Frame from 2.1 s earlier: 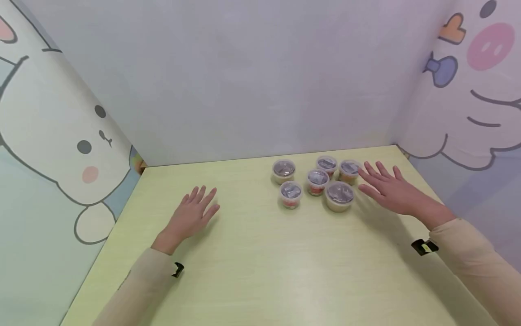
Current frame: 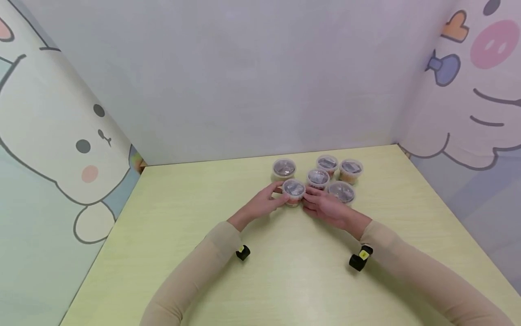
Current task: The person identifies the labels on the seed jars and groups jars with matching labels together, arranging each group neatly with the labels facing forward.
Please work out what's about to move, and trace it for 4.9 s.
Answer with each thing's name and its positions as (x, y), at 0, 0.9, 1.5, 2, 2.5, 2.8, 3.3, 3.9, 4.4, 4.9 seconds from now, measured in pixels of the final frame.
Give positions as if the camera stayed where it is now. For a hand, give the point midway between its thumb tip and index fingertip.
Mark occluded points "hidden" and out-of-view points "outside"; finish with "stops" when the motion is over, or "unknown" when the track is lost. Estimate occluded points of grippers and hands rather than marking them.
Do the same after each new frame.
small seed jar with red label: (293, 193) (286, 183) (282, 177) (282, 177) (283, 177) (283, 175) (279, 177) (279, 179) (276, 180) (261, 179)
left hand: (289, 190) (281, 178) (273, 170) (273, 172) (274, 172) (273, 171) (271, 171) (270, 174) (267, 175) (251, 171)
right hand: (305, 192) (297, 182) (292, 170) (292, 170) (291, 170) (292, 169) (287, 169) (287, 172) (283, 173) (268, 171)

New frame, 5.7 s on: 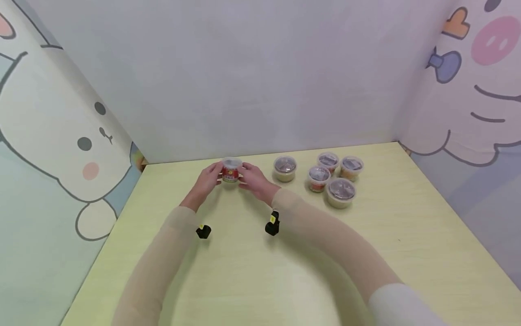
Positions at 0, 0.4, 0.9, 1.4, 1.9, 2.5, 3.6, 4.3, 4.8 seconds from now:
wide seed jar with yellow label: (285, 168) (285, 168) (285, 168) (285, 168) (285, 168) (285, 168) (282, 169) (282, 173) (279, 181)
left hand: (221, 162) (217, 163) (214, 163) (215, 164) (213, 154) (263, 159) (272, 164) (271, 168) (270, 171)
right hand: (238, 165) (233, 162) (230, 162) (232, 162) (243, 155) (289, 143) (288, 162) (287, 166) (282, 176)

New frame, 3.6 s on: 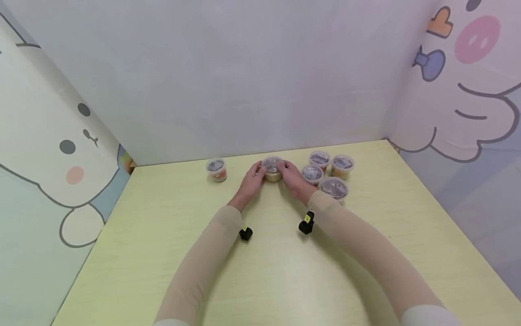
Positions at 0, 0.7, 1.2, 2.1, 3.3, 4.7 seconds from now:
wide seed jar with yellow label: (272, 169) (271, 173) (269, 180) (269, 177) (269, 183) (268, 184)
left hand: (263, 164) (262, 168) (261, 171) (258, 174) (259, 178) (258, 179)
right hand: (279, 162) (278, 166) (273, 176) (278, 170) (279, 180) (275, 176)

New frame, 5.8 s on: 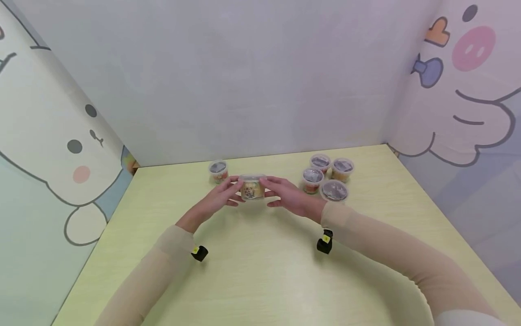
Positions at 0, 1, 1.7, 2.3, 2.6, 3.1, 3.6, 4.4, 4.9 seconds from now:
wide seed jar with yellow label: (252, 188) (218, 203) (214, 205) (212, 209) stops
left hand: (242, 182) (207, 194) (203, 198) (200, 203) (200, 201) (208, 191) (270, 189) (320, 198) (325, 197)
right hand: (259, 181) (224, 196) (219, 199) (217, 203) (218, 203) (241, 202) (303, 180) (343, 187) (343, 192)

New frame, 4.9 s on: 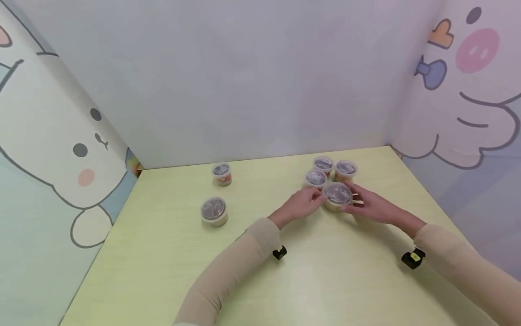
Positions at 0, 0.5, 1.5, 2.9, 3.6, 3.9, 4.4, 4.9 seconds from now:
wide seed jar with yellow label: (337, 197) (337, 196) (337, 198) (315, 180) (297, 185) stops
left hand: (328, 199) (329, 204) (329, 205) (306, 184) (288, 188) (288, 183) (288, 184) (284, 183)
right hand: (346, 195) (345, 195) (345, 196) (324, 173) (308, 177) stops

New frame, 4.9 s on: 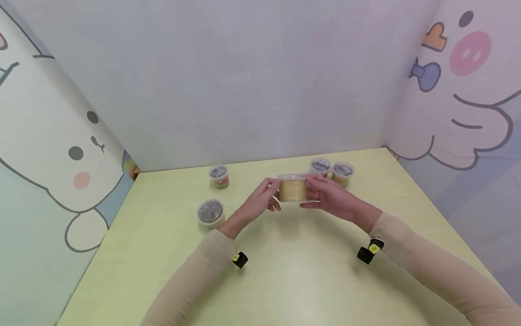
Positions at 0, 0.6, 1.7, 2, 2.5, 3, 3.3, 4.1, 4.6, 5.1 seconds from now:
wide seed jar with yellow label: (292, 187) (291, 192) (286, 192) (284, 192) (283, 195) (282, 195) (279, 199) (254, 200) (240, 207) (240, 210)
left hand: (281, 184) (285, 191) (282, 189) (277, 186) (277, 189) (275, 190) (271, 197) (242, 204) (230, 212) (229, 216)
right hand: (305, 179) (302, 183) (295, 186) (294, 186) (294, 188) (293, 189) (291, 192) (260, 196) (246, 203) (243, 207)

